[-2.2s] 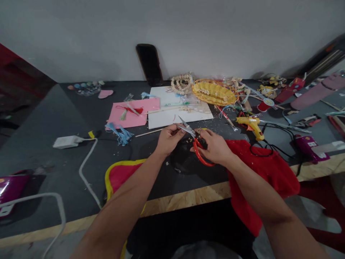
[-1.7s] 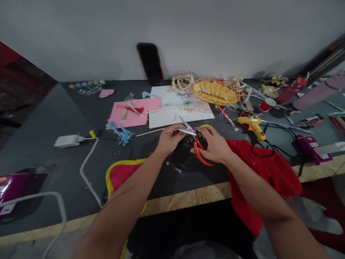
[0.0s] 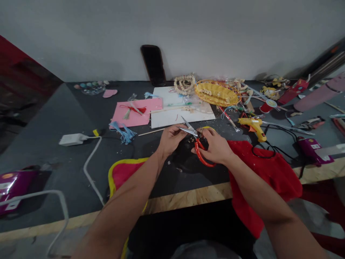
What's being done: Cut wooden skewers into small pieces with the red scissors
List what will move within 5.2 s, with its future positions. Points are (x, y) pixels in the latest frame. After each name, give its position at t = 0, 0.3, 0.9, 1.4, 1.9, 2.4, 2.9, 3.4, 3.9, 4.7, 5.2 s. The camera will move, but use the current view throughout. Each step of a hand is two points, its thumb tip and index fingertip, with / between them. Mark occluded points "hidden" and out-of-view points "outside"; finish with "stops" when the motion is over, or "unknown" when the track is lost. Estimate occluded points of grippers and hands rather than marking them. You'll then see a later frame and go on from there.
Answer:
red and yellow scissors: (198, 137) (198, 138) (198, 138) (198, 138) (198, 139) (198, 138) (199, 138) (198, 139) (205, 130) (224, 116) (223, 116)
left hand: (190, 131)/(188, 131) (191, 131)/(189, 132) (191, 132)/(188, 131) (190, 133)/(188, 132) (191, 132)/(188, 131) (191, 132)/(189, 132) (191, 133)/(189, 133) (192, 133)/(190, 134) (189, 129)/(187, 130) (184, 127)/(186, 125) (194, 110)/(195, 110)
right hand: (193, 149)/(197, 132) (193, 150)/(196, 132) (193, 148)/(197, 132) (193, 149)/(196, 132) (193, 149)/(196, 133) (193, 148)/(196, 132) (193, 150)/(196, 132) (193, 150)/(195, 133) (200, 138)/(205, 126) (217, 121)/(224, 110) (215, 122)/(222, 110)

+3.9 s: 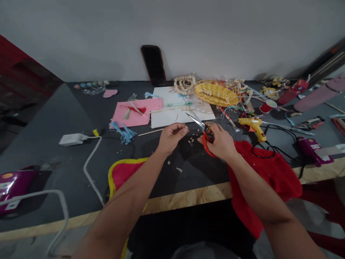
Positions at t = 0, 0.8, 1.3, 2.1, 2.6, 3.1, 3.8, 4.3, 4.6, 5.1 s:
red and yellow scissors: (205, 130) (224, 116) (223, 116) (219, 118) (200, 135) (211, 124) (212, 125) (212, 125) (212, 125) (199, 135)
left hand: (189, 129)/(187, 130) (184, 127)/(186, 125) (194, 110)/(195, 110) (190, 123)/(189, 120) (189, 130)/(184, 125) (189, 140)/(194, 139) (189, 143)/(191, 140) (192, 143)/(193, 143) (193, 135)/(192, 137) (187, 129)/(184, 126)
right hand: (200, 138)/(205, 125) (217, 121)/(224, 110) (215, 122)/(222, 110) (212, 124)/(219, 111) (198, 144)/(198, 128) (205, 131)/(210, 117) (205, 131)/(210, 117) (205, 131)/(210, 117) (206, 130)/(210, 116) (196, 145)/(196, 129)

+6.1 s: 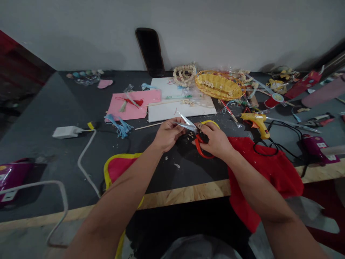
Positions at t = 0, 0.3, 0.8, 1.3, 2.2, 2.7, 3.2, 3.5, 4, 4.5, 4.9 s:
red and yellow scissors: (198, 132) (198, 132) (204, 129) (198, 133) (200, 130) (198, 133) (198, 133) (199, 133) (198, 133) (200, 134) (210, 122)
right hand: (194, 142)/(194, 126) (193, 142)/(195, 125) (195, 139)/(199, 121) (193, 143)/(194, 125) (194, 139)/(197, 122) (192, 144)/(193, 126) (192, 143)/(194, 127) (193, 143)/(195, 127) (193, 143)/(195, 126) (195, 144)/(195, 127) (202, 128)/(206, 116)

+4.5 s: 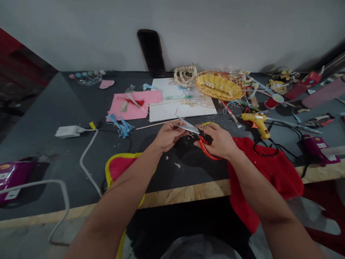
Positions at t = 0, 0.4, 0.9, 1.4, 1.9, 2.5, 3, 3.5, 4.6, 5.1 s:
red and yellow scissors: (200, 134) (211, 122) (213, 122) (213, 122) (203, 128) (198, 132) (198, 133) (219, 117) (224, 115) (221, 118)
left hand: (188, 129)/(185, 130) (191, 131)/(189, 128) (184, 134)/(192, 132) (190, 137)/(191, 136) (182, 120)/(177, 118) (187, 126)/(180, 115) (186, 126)/(178, 116) (184, 136)/(192, 123) (177, 130)/(188, 130) (177, 132)/(189, 133)
right hand: (195, 144)/(195, 127) (203, 128)/(206, 116) (205, 126)/(210, 113) (205, 126)/(209, 113) (197, 136)/(200, 121) (193, 142)/(194, 127) (195, 138)/(196, 126) (209, 123)/(215, 111) (215, 119)/(219, 109) (211, 121)/(215, 112)

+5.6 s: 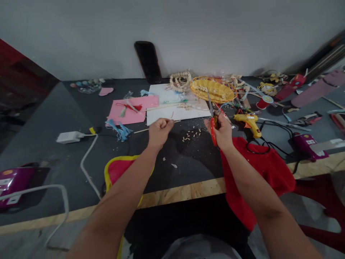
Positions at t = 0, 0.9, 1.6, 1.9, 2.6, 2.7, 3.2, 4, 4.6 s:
red and yellow scissors: (213, 118) (213, 119) (213, 119) (213, 120) (213, 125) stops
long wooden skewer: (147, 129) (159, 128) (154, 116) (152, 123) (158, 132) (157, 130) (151, 127) (150, 128) (165, 140)
left hand: (172, 121)/(162, 130) (144, 133)/(144, 133) (144, 113)/(137, 110) (118, 92)/(127, 105) (177, 126)/(179, 125) (176, 126)/(178, 125) (172, 124)/(174, 123) (174, 125)/(177, 124) (186, 132)/(188, 131)
right hand: (205, 122)/(209, 114) (205, 122)/(209, 112) (204, 121)/(207, 113) (205, 122)/(207, 113) (213, 131)/(214, 118) (213, 132)/(212, 121) (192, 134)/(190, 134) (184, 139)/(184, 139) (191, 132)/(192, 134)

